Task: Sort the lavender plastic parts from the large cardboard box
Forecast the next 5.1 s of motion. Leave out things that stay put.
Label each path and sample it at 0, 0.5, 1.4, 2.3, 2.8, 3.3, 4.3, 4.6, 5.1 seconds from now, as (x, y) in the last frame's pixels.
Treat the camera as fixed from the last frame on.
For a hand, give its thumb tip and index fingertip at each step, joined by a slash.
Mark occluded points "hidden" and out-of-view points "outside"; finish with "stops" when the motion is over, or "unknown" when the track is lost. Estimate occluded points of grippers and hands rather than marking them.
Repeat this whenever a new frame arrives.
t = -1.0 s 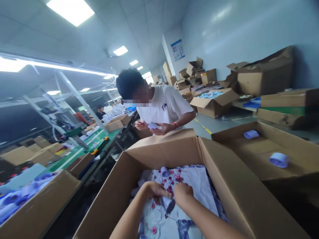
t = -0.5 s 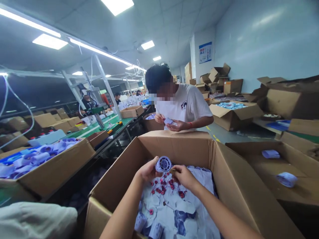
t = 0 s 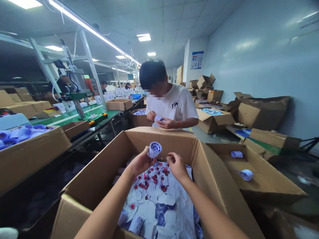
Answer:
lavender plastic cylindrical housing: (156, 156) (161, 152) (144, 148) (151, 153) (152, 155) (159, 162) (161, 165) (163, 166) (163, 169)
small round circuit board with wires: (170, 158) (162, 163) (176, 152) (165, 162) (162, 165) (162, 164) (164, 164) (164, 165) (164, 168)
right hand: (167, 158)/(166, 157) (160, 162)/(160, 162) (172, 150)/(173, 148) (167, 163)/(159, 159) (167, 167)/(156, 164) (167, 163)/(159, 161) (163, 163)/(166, 160) (163, 165)/(166, 157) (166, 168)/(163, 164)

